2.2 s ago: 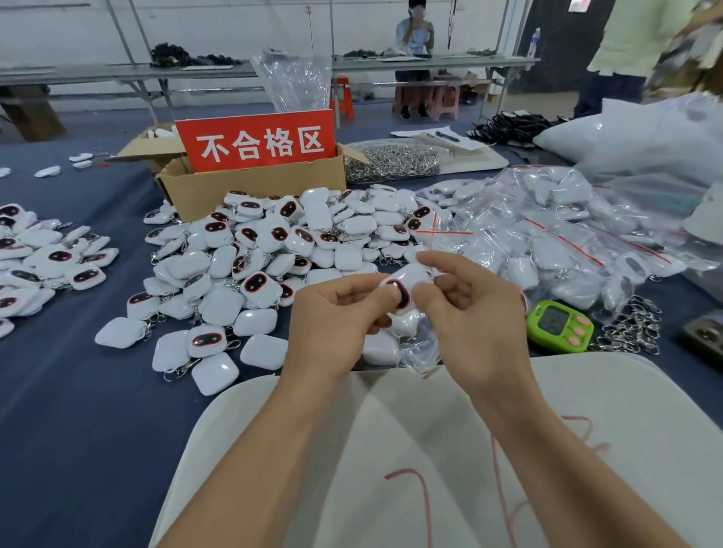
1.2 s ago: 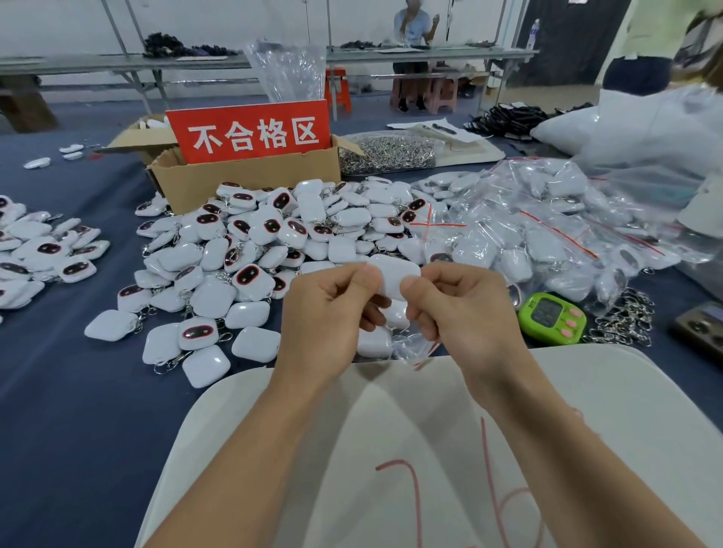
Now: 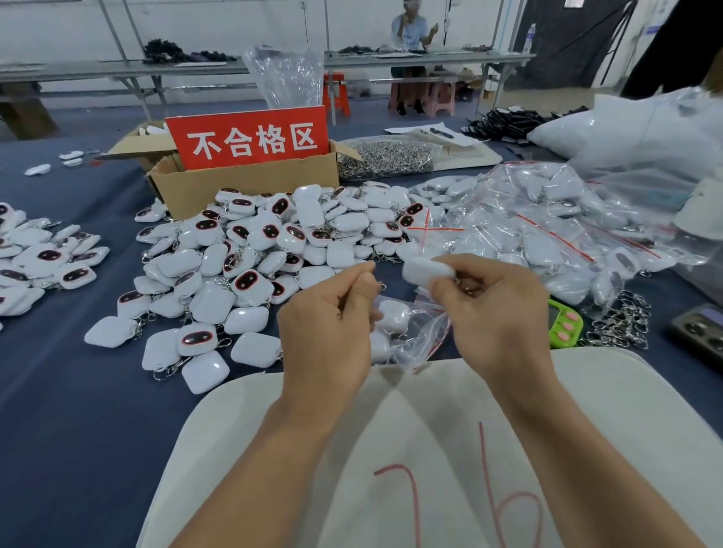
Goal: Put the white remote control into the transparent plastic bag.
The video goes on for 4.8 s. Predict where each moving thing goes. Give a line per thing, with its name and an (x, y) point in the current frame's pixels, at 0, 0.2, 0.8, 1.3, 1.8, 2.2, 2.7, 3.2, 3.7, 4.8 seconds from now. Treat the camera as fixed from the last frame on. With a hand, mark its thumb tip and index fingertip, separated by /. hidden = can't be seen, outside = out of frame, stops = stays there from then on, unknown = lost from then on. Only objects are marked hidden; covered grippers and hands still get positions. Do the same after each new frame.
white remote control with keychain: (427, 270) (452, 278) (432, 317) (396, 296) (363, 309) stops
transparent plastic zip bag: (401, 331) (369, 316) (351, 314) (383, 318) (356, 327) (342, 325) (340, 327) (352, 328) (355, 330) (374, 346)
left hand: (367, 272)/(384, 272) (444, 339)/(412, 344) (402, 317)/(411, 336) (364, 285)/(379, 265) (254, 278)/(268, 251) (260, 282)/(276, 264) (268, 281)/(284, 257) (273, 283)/(289, 269) (283, 305)/(276, 268) (290, 279)/(296, 294)
right hand: (432, 278)/(423, 273) (457, 280)/(450, 278) (429, 322)/(433, 336) (411, 309)/(407, 305) (399, 310)/(416, 345) (377, 335)/(375, 329) (384, 328)/(374, 330) (398, 321)/(399, 324) (390, 336)/(372, 301) (410, 310)/(384, 307)

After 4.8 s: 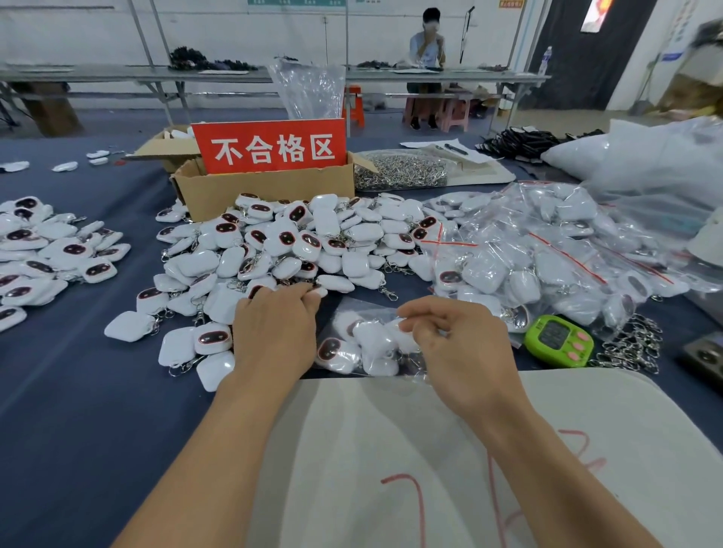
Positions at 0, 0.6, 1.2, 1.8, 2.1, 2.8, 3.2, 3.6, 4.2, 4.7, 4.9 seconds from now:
white remote control with keychain: (316, 292) (423, 298) (417, 312) (410, 316) (407, 310) (412, 307) (415, 306) (419, 306) (416, 309) (410, 299) (411, 297)
left hand: (304, 284)/(308, 300) (389, 279)/(405, 288) (397, 317)/(416, 291) (408, 304)/(410, 290) (396, 305)/(406, 292) (387, 301)/(405, 290) (385, 301)/(404, 295) (402, 303)/(405, 284) (405, 318)/(413, 296) (394, 294)/(395, 284) (389, 285)/(400, 293)
right hand: (421, 322)/(396, 317) (408, 312)/(393, 295) (409, 316)/(408, 309) (405, 326)/(396, 312) (407, 334)/(394, 308) (408, 324)/(400, 296) (416, 301)/(402, 295) (419, 297)/(406, 291) (421, 313)/(415, 278) (414, 315)/(397, 268) (408, 299)/(396, 292)

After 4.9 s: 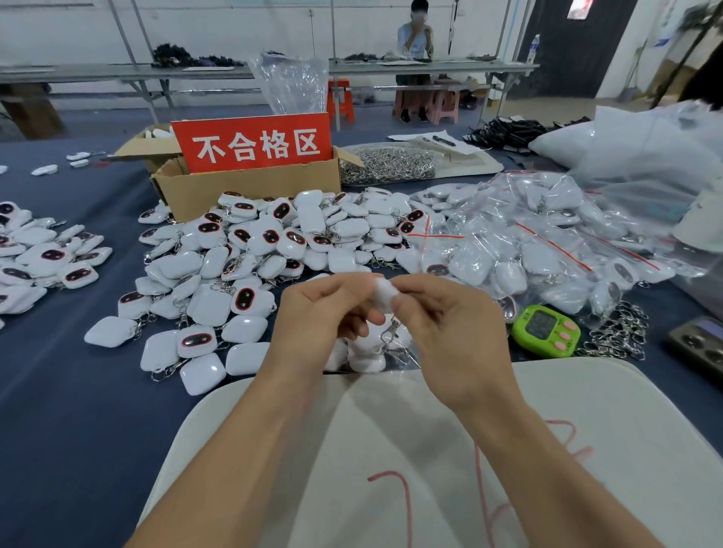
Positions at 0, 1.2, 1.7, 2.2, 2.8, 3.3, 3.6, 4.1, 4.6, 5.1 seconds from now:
white remote control with keychain: (385, 294) (436, 328) (419, 320) hidden hidden hidden hidden hidden hidden hidden
transparent plastic zip bag: (375, 348) (346, 320) (337, 318) (326, 328) (330, 339) (379, 342) (381, 339) (376, 334) stops
left hand: (372, 281)/(384, 288) (423, 331)/(408, 353) (413, 316)/(405, 341) (405, 311)/(406, 326) (423, 320)/(422, 336) (344, 319)/(343, 277) (376, 333)/(362, 304) (359, 317)/(343, 280) (351, 316)/(340, 277) (353, 357)/(357, 278)
right hand: (392, 295)/(379, 288) (442, 310)/(420, 295) (418, 330)/(404, 334) (405, 364)/(390, 350) (405, 345)/(428, 349) (434, 340)/(434, 329) (382, 348)/(413, 352) (380, 333)/(394, 352) (401, 329)/(407, 346) (394, 332)/(406, 306)

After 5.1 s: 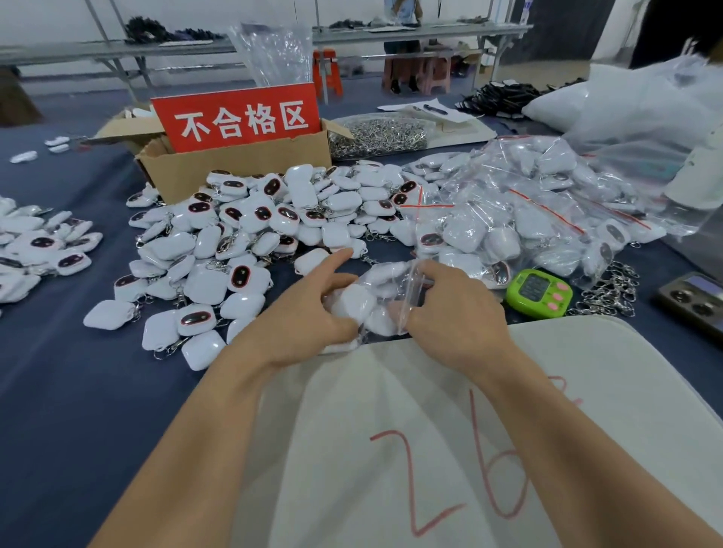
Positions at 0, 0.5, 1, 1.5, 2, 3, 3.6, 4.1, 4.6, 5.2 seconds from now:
white remote control with keychain: (311, 261) (311, 261) (311, 261) (323, 264) (323, 278) (381, 271) (382, 271) (380, 273) (376, 276) (387, 274)
transparent plastic zip bag: (375, 299) (377, 294) (373, 299) (356, 312) (379, 314) stops
left hand: (352, 327)/(353, 251) (341, 272)/(339, 250) (356, 294)/(368, 264) (312, 284)/(326, 253) (317, 280)/(324, 258) (363, 285)/(380, 261) (364, 252)/(383, 225) (369, 259)/(376, 225) (369, 261)/(346, 217) (377, 287)/(377, 257)
right hand: (392, 301)/(403, 276) (427, 292)/(414, 273) (388, 308)/(381, 274) (395, 311)/(373, 285) (409, 282)/(390, 254) (412, 267)/(412, 258) (385, 268)/(379, 284) (383, 270)/(376, 295) (370, 291)/(371, 297) (398, 279)/(387, 263)

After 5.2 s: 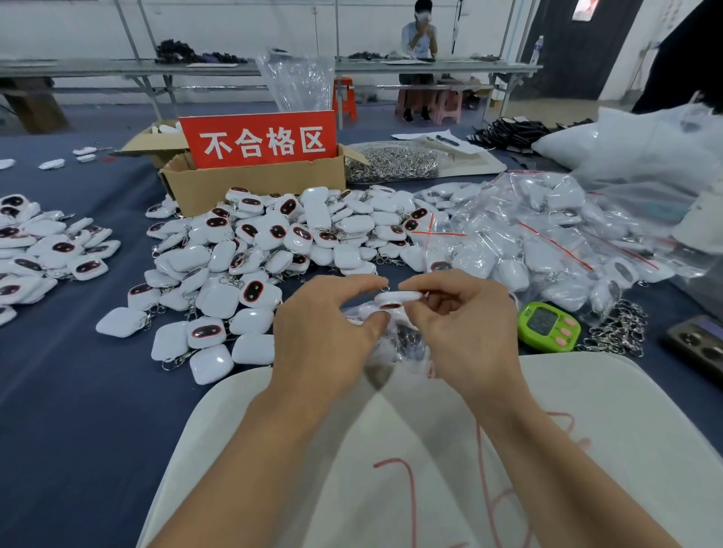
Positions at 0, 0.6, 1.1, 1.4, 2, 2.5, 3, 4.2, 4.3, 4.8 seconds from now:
white remote control with keychain: (398, 298) (387, 288) (454, 285) (451, 299) (415, 303) hidden hidden hidden hidden hidden
transparent plastic zip bag: (393, 339) (393, 339) (423, 326) (374, 314) (403, 317) (405, 303) (400, 320) (391, 326) stops
left hand: (387, 311)/(389, 281) (367, 271)/(385, 268) (452, 323)/(428, 319) (417, 329)/(402, 344) (393, 289)/(397, 309) (381, 274)/(388, 293) (353, 313)/(355, 273) (379, 353)/(387, 313) (378, 351)/(388, 316) (357, 356)/(382, 321)
right hand: (408, 304)/(399, 288) (397, 302)/(388, 266) (460, 277)/(475, 300) (459, 284)/(481, 303) (415, 312)/(443, 328) (387, 323)/(401, 272) (479, 279)/(456, 281) (405, 362)/(393, 308) (406, 363)/(398, 310) (401, 363)/(410, 314)

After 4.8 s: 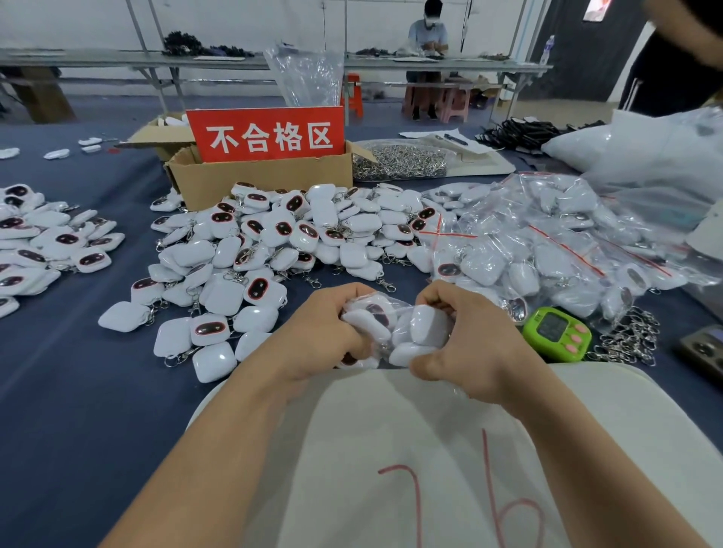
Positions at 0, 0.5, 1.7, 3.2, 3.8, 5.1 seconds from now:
white remote control with keychain: (265, 292) (265, 292) (265, 292) hidden (279, 295) (404, 308)
transparent plastic zip bag: (395, 331) (387, 327) (382, 328) (373, 328) (389, 339) (389, 339)
left hand: (362, 358)/(388, 323) (349, 353)/(377, 313) (371, 336)/(372, 289) (296, 304)/(287, 277) (275, 299)/(276, 273) (389, 300)/(400, 287)
right hand: (407, 367)/(417, 316) (402, 367)/(419, 334) (396, 360)/(403, 329) (404, 336)/(394, 307) (456, 295)/(428, 291) (405, 310)/(381, 313)

